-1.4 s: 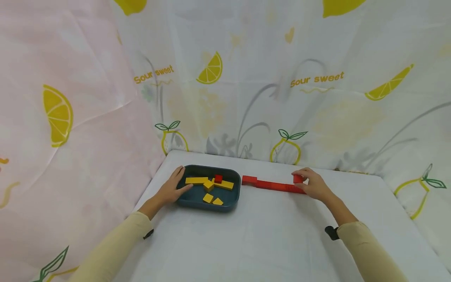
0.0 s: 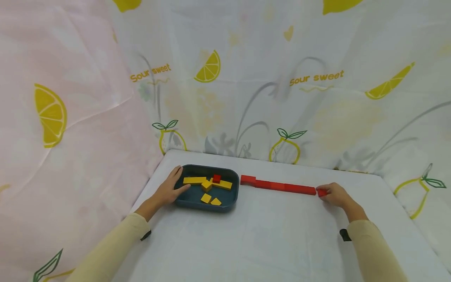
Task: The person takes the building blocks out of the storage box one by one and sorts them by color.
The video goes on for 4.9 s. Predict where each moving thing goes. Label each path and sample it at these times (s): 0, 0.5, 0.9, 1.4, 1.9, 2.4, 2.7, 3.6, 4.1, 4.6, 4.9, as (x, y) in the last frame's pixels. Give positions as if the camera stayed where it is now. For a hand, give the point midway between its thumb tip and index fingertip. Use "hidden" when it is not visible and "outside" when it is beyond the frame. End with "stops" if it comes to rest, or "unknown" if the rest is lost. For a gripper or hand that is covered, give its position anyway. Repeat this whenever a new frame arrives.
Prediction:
right hand: (317, 195) (313, 193) (314, 192) (314, 193) (314, 193) (313, 193) (313, 192) (320, 185) (247, 184) (209, 180) (209, 179)

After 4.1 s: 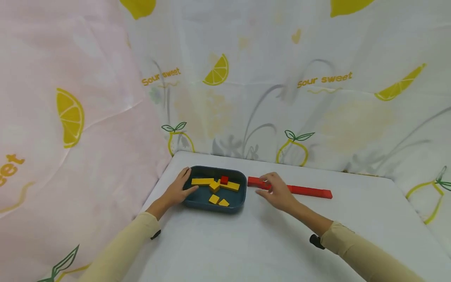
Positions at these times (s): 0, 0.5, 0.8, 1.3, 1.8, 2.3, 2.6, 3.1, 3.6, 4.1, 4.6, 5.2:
small red block: (224, 180) (224, 180) (223, 180) (224, 181) (219, 180) (217, 181) (217, 181) (219, 185) (216, 182) (226, 180) (260, 184) (309, 190)
right hand: (254, 185) (217, 181) (217, 180) (217, 181) (216, 182) (213, 181) (210, 182) (211, 188) (209, 183) (218, 182) (253, 186) (303, 191)

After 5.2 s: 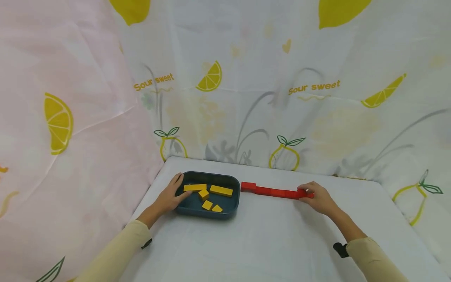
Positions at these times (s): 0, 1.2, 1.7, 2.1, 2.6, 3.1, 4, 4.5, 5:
small red block: (302, 193) (329, 199) stops
right hand: (296, 195) (324, 201) stops

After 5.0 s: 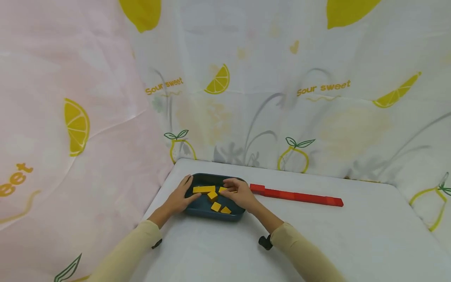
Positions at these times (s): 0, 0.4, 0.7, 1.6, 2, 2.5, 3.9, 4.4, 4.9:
long yellow block: (226, 190) (226, 190) (226, 190) (224, 192) (223, 188) (221, 187) (262, 181) (266, 202) (259, 208)
right hand: (219, 188) (213, 187) (216, 189) (219, 193) (215, 189) (213, 187) (253, 183) (259, 203) (251, 209)

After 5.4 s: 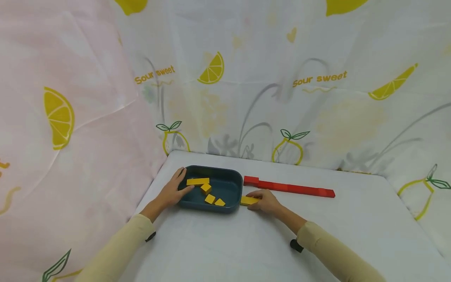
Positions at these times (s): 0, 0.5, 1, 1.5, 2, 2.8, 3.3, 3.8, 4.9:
right hand: (243, 202) (243, 202) (244, 203) (244, 203) (244, 203) (244, 203) (244, 203) (244, 203) (248, 191)

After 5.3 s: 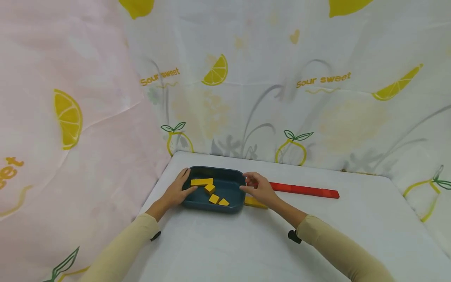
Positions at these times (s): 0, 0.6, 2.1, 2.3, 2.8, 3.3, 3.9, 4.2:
long yellow block: (202, 182) (202, 182) (202, 184) (202, 185) (203, 185) (210, 178) (225, 173) (244, 172)
right hand: (237, 183) (210, 175) (202, 187) (203, 187) (204, 187) (210, 180) (226, 177) (245, 176)

